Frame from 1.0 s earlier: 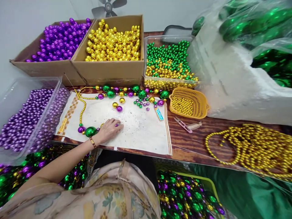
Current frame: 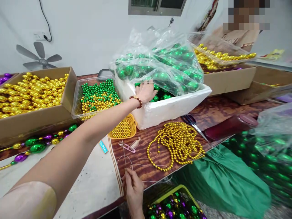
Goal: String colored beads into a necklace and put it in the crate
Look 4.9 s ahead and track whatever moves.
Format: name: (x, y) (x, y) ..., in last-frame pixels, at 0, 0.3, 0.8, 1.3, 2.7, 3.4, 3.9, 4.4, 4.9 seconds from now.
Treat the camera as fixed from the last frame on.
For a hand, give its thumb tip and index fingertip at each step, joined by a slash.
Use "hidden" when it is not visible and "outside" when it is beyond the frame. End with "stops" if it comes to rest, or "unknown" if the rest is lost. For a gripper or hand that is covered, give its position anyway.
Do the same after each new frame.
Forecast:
long beading needle with thread: (125, 158) (125, 158) (125, 156) (94, 150) (61, 181) (63, 178) (61, 178) (61, 179) (73, 163)
large green bead: hidden hidden (113, 130) (86, 176) (25, 158) (30, 167) (29, 165) (29, 166) (73, 170)
left hand: (156, 91)/(152, 84) (159, 89)/(155, 83) (111, 130)/(118, 122) (88, 182)/(91, 160) (16, 159)/(29, 147) (25, 171)/(34, 154) (22, 168)/(34, 154) (24, 171)/(31, 156) (48, 173)/(56, 154)
right hand: (127, 172)/(123, 171) (128, 172)/(123, 172) (127, 171)/(124, 169) (95, 154)/(96, 152) (62, 205)/(60, 206) (61, 194)/(58, 195) (60, 196)/(58, 196) (60, 194)/(58, 195) (70, 182)/(70, 188)

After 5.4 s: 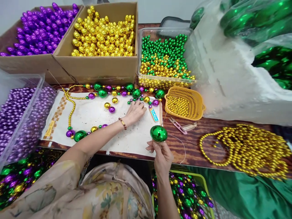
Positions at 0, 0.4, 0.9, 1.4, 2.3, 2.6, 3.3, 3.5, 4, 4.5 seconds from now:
long beading needle with thread: (160, 126) (148, 126) (139, 127) (137, 125) (140, 122) (147, 120) (141, 120) (140, 121) (137, 121) (135, 121)
large green bead: (158, 134) (149, 134) (144, 136) (140, 133) (140, 133) (146, 131) (143, 130) (142, 132) (140, 133) (137, 134)
small light purple bead: hidden (139, 109) (132, 111) (132, 114) (139, 125) (146, 124) (142, 123) (141, 123) (138, 125) (136, 126)
medium gold bead: (115, 100) (115, 100) (115, 100) (115, 100) (115, 100) (115, 100) (125, 103) (126, 107) (129, 106) (129, 104)
left hand: (145, 111)/(145, 114) (139, 107)/(140, 107) (132, 110)/(135, 108) (132, 112)/(134, 109) (141, 127)/(142, 124) (117, 105)/(119, 103) (126, 105)/(126, 98) (129, 109)/(130, 102) (133, 110)/(134, 100) (131, 106)/(131, 98)
right hand: (154, 142)/(152, 144) (151, 146)/(148, 146) (147, 149)/(145, 149) (143, 143)/(142, 144) (140, 141)/(139, 142) (145, 139)/(144, 141) (144, 139)/(142, 141) (143, 140)/(142, 142) (142, 141)/(141, 143) (140, 142)/(139, 144)

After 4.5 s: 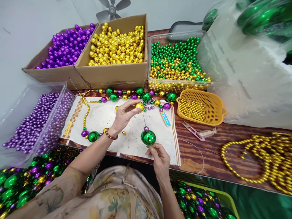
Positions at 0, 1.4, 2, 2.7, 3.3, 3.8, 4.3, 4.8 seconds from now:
long beading needle with thread: (146, 125) (143, 124) (143, 124) (146, 128) (143, 123) (140, 121) (145, 121) (143, 120)
large green bead: (148, 137) (146, 137) (145, 136) (145, 136) (144, 132) (142, 129) stops
small light purple bead: (146, 129) (144, 129) (144, 128) (146, 128) (144, 124) (140, 121) (145, 122) (142, 121)
medium gold bead: (140, 107) (137, 106) (138, 107) (143, 114) (140, 111) (138, 107) (145, 108) (143, 107)
left hand: (142, 109)/(142, 102) (138, 104)/(140, 101) (139, 105)/(141, 102) (148, 120)/(147, 110) (145, 114)/(144, 106) (145, 110)/(142, 102) (144, 111)/(148, 101) (145, 112)/(144, 103)
right hand: (150, 146)/(149, 148) (147, 144)/(146, 147) (146, 144)/(145, 147) (145, 141)/(145, 144) (145, 139)/(144, 141) (144, 138)/(142, 141) (146, 137)/(144, 138) (145, 137)/(143, 139)

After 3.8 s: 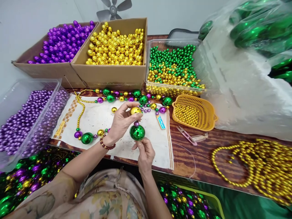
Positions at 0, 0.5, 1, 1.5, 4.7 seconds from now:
large green bead: (137, 132) (141, 132) (139, 132) (139, 133) (117, 138)
small light purple bead: (136, 124) (141, 124) (138, 123) (138, 124) (130, 136)
medium gold bead: (136, 112) (141, 113) (139, 112) (139, 112) (130, 113)
left hand: (142, 114)/(140, 106) (141, 115)/(145, 105) (142, 117)/(141, 107) (144, 116)/(142, 107) (131, 114)/(131, 110)

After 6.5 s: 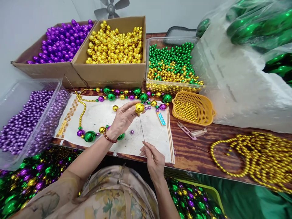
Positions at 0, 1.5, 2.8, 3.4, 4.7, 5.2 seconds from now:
long beading needle with thread: (142, 128) (152, 120) (147, 128) (146, 128) (144, 124) (145, 125)
medium gold bead: (140, 108) (151, 125) (150, 137) stops
small green bead: hidden hidden (143, 109) (141, 110) (145, 130) (146, 131)
medium purple bead: (121, 112) (121, 112) (121, 112) (121, 112) (139, 110) (142, 109)
left hand: (137, 107)/(141, 103) (153, 127)/(153, 122) (142, 108)/(146, 108) (142, 107)/(145, 109) (140, 114)/(141, 106) (142, 111)/(143, 104)
right hand: (146, 147)/(142, 142) (149, 137)/(147, 134) (152, 147)/(150, 147) (152, 148)/(149, 148) (149, 144)/(146, 144) (150, 146)/(147, 146)

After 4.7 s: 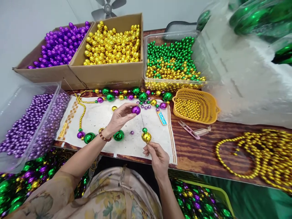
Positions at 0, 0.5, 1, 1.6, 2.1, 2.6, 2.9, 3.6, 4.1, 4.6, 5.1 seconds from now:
long beading needle with thread: (143, 125) (145, 125) (142, 126) (146, 126) (152, 128) (159, 130) (161, 130) (151, 124) (146, 126) (144, 125) (149, 124)
medium gold bead: (146, 137) (148, 139) (145, 138) (146, 135) (152, 134) (160, 135) (162, 135) (152, 134) (149, 137) (148, 135) (146, 132)
small green bead: (145, 130) (146, 132) (143, 131) (146, 128) (151, 129) (151, 129) (151, 128) (151, 127) (147, 128) (145, 128) (147, 125)
medium purple bead: (136, 110) (139, 109) (139, 108) (146, 118) (151, 123) (159, 126) (160, 126) (149, 118) (144, 120) (142, 119) (150, 118)
small gold bead: hidden hidden hidden hidden hidden hidden hidden (150, 103) (140, 107) (139, 108) (152, 111)
left hand: (137, 115)/(138, 106) (139, 111)/(140, 104) (137, 107)/(140, 101) (145, 119)/(147, 111) (146, 117)/(150, 115) (159, 72)/(162, 74) (153, 82)/(156, 83) (150, 102)/(153, 102) (140, 103)/(145, 104) (139, 103)/(142, 105) (154, 110)/(156, 111)
right hand: (149, 145)/(146, 145) (150, 147)/(147, 147) (147, 146)/(145, 146) (146, 141)/(143, 142) (153, 139)/(151, 141) (162, 138)/(157, 139) (164, 138)/(159, 140) (155, 142)/(152, 143) (152, 145)/(149, 146) (150, 144)/(149, 143) (148, 136)/(150, 129)

